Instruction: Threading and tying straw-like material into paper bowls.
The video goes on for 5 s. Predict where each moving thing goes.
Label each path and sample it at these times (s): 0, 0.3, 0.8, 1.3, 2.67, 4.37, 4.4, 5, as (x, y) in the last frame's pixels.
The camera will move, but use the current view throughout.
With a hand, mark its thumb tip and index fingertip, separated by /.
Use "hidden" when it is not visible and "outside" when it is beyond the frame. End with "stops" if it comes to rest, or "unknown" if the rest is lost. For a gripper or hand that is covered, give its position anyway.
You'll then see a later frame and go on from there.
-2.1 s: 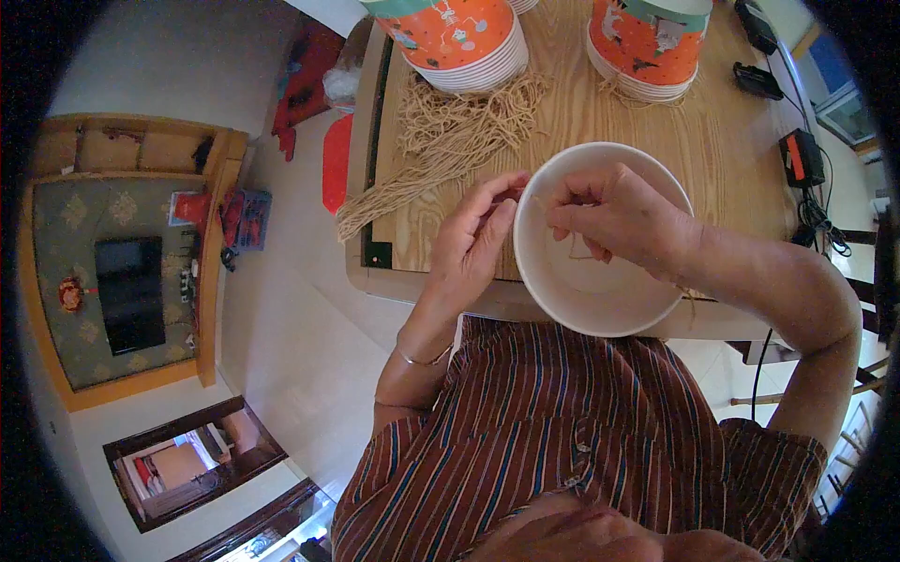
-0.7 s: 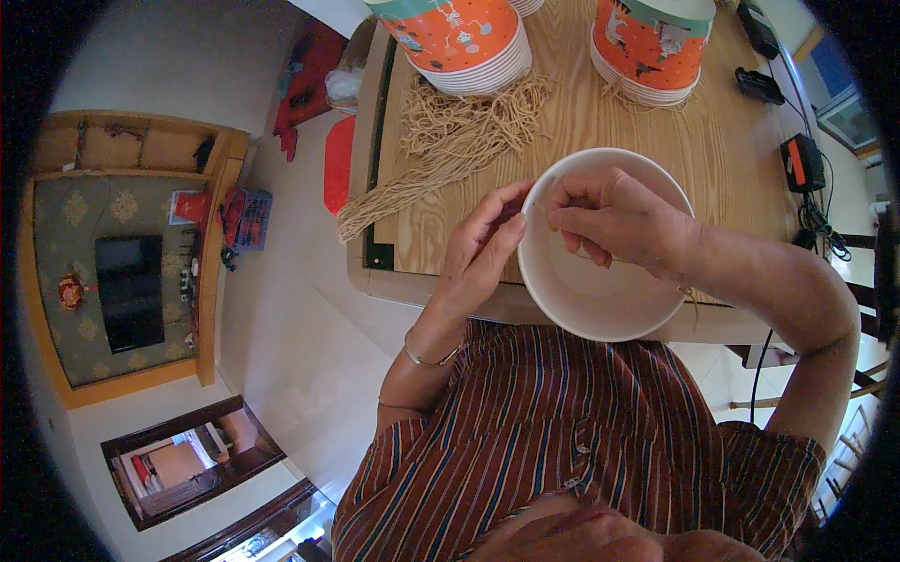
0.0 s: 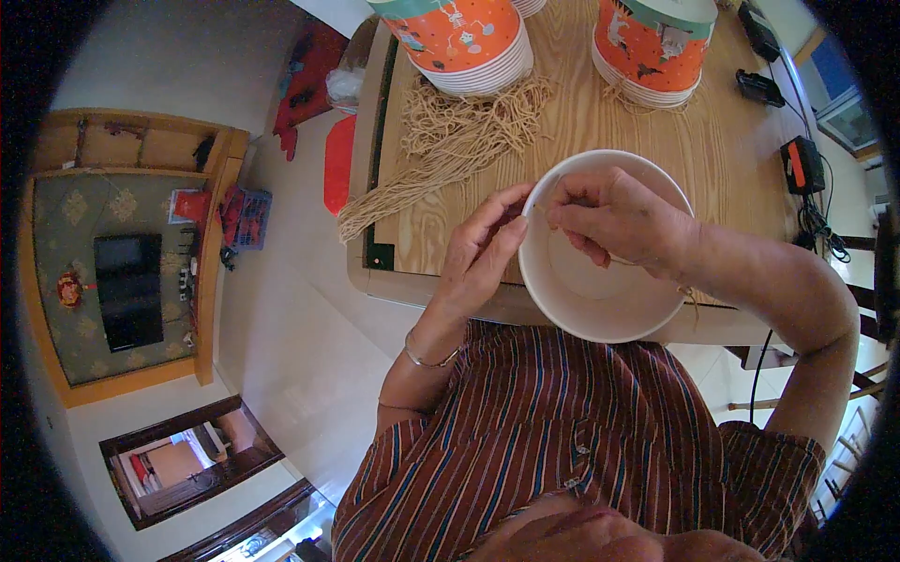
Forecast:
orange and green paper bowl with white interior: (607, 246) (608, 249) (608, 251) (607, 250) (613, 258) (606, 266) (611, 263) (633, 214)
tan straw-like string: (544, 212) (543, 212) (539, 215) (536, 218) (545, 221) hidden hidden (564, 217)
left hand: (523, 220)/(529, 188) (518, 217)/(529, 193) (517, 222)/(520, 205) (519, 219)/(519, 204) (524, 216)/(529, 206) (562, 185)/(582, 173) (561, 186)/(582, 174) (550, 250)/(571, 235)
right hand: (552, 221)/(551, 232) (551, 221)/(553, 233) (547, 221)/(548, 236) (545, 220)/(550, 237) (553, 236)/(556, 236) (582, 231)/(579, 213) (581, 228)/(580, 212) (568, 217)/(579, 236)

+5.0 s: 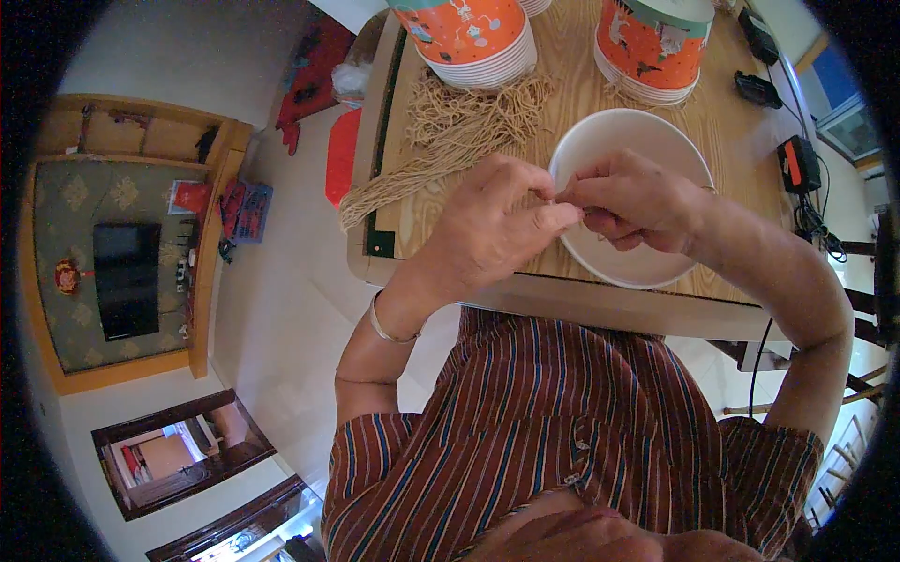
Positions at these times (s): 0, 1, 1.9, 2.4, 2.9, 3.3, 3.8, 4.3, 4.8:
tan straw-like string: (562, 201) (588, 217) (541, 211) (549, 212) (554, 218) (552, 216) (558, 216) (554, 212) (548, 207)
left hand: (549, 232)/(569, 217) (566, 232)/(567, 221) (490, 187)/(506, 195) (538, 202)/(540, 225) (547, 229)/(543, 232) (547, 227)/(540, 228) (550, 228)/(545, 228) (546, 222)/(543, 225) (542, 217)/(541, 219)
right hand: (566, 201)/(578, 220) (566, 204)/(585, 222) (559, 207)/(572, 217) (555, 215)/(569, 225) (561, 216)/(565, 215) (557, 209)/(561, 213) (558, 200)/(561, 201) (568, 212)/(573, 218) (553, 214)/(565, 218)

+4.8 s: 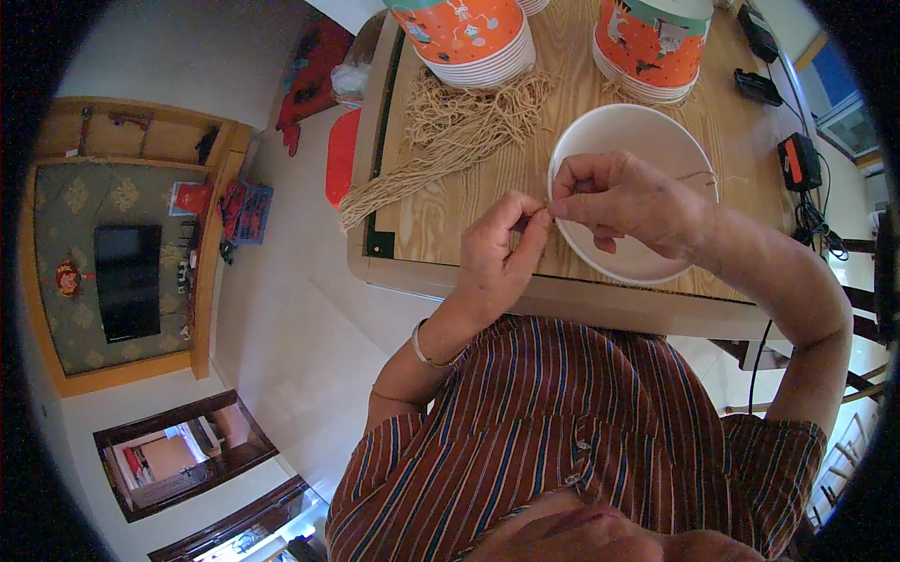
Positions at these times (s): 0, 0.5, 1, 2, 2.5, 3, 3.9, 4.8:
left hand: (543, 217)/(541, 219) (533, 220)/(534, 226) (531, 200)/(531, 195) (544, 206)/(547, 191) (548, 209)/(546, 201) (547, 205)/(548, 196) (549, 209)/(551, 202) (551, 207)/(557, 204)
right hand: (553, 214)/(566, 217) (564, 202)/(564, 204) (563, 210)/(567, 214) (563, 209)/(566, 211) (573, 206)/(571, 201) stops

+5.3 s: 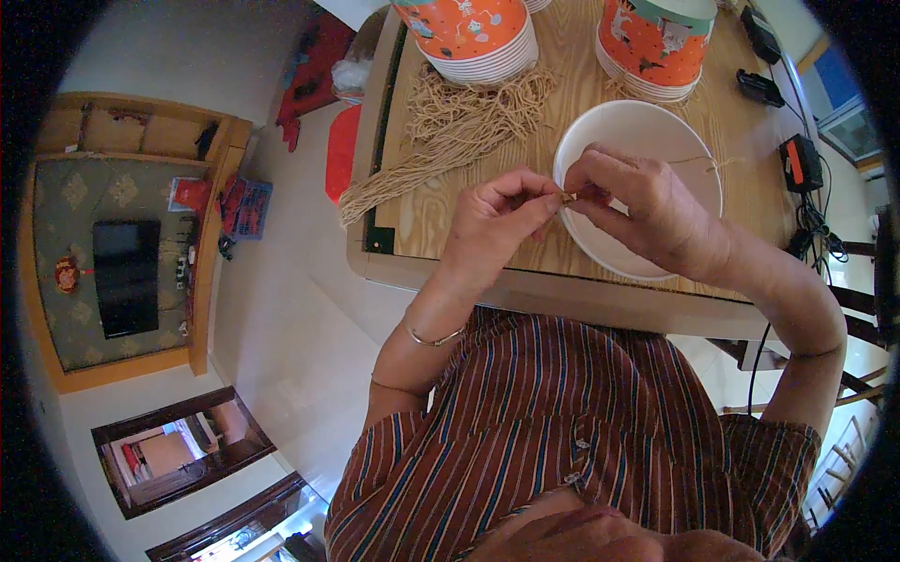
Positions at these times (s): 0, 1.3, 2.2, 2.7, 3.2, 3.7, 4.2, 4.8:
left hand: (554, 199)/(559, 195) (563, 211)/(563, 201) (557, 202)/(562, 198) (561, 208)/(564, 204) (562, 201)/(559, 198) (556, 205)/(550, 202) (539, 209)/(532, 206) (552, 219)/(560, 202)
right hand: (581, 208)/(586, 192) (588, 206)/(590, 215) (579, 212)/(581, 189) (579, 185)/(588, 197) (582, 201)/(585, 197) (584, 195)/(589, 191) (578, 192)/(579, 189) (564, 198)/(575, 186)

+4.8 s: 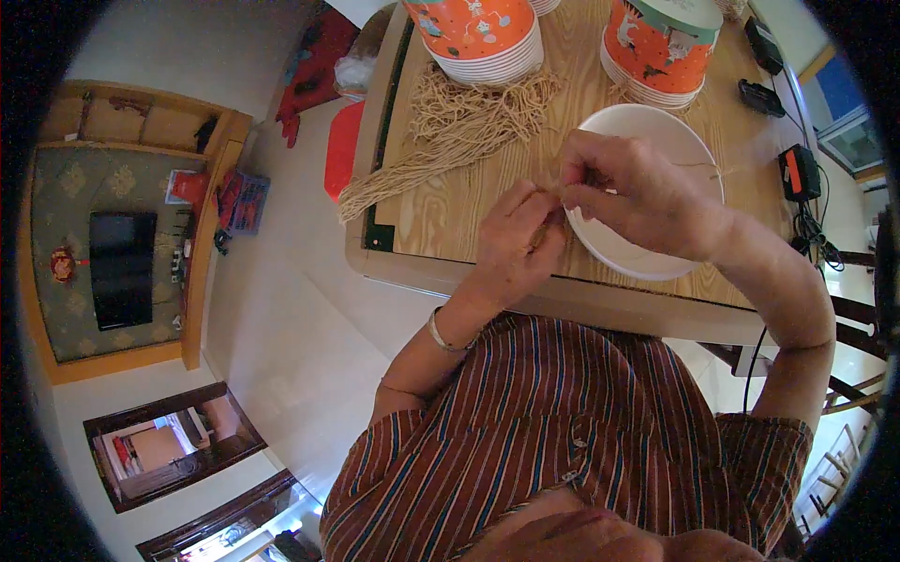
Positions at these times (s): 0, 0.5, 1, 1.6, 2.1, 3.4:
orange and green paper bowl with white interior: (641, 191) (645, 190) (645, 189) (643, 190) (646, 188) (654, 208)
tan straw-like string: (560, 192) (555, 185) (564, 176) (581, 169) (573, 169) (593, 151)
left hand: (553, 221)/(562, 204) (548, 202)/(545, 184) (559, 198)/(554, 191) (561, 204)/(555, 199) (532, 184)/(540, 171) (576, 185)/(563, 173)
right hand: (568, 200)/(578, 188) (569, 188)/(583, 177) (578, 171)/(574, 155) (600, 139)/(587, 111) (598, 138)/(590, 121) (627, 128)/(615, 109)

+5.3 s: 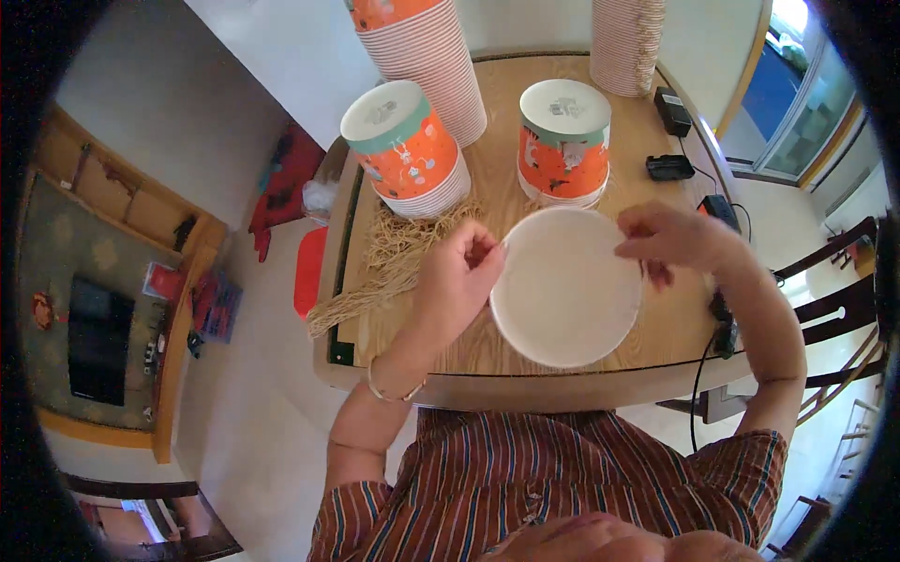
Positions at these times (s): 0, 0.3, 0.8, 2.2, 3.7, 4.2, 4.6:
orange and green paper bowl with white interior: (565, 287) (658, 134) (576, 11) (572, 108) (569, 136) stops
left hand: (503, 247)/(491, 252) (603, 91)/(576, 91) (539, 34)/(528, 26) (536, 161)/(545, 152) (511, 167)/(513, 154) (511, 169)/(513, 153) (514, 175)/(514, 156)
right hand: (625, 253)/(636, 257) (720, 101)/(731, 100) (622, 52)/(626, 45) (617, 136)/(614, 126) (611, 149)/(608, 139) (610, 150)/(608, 142) (612, 158)/(608, 150)

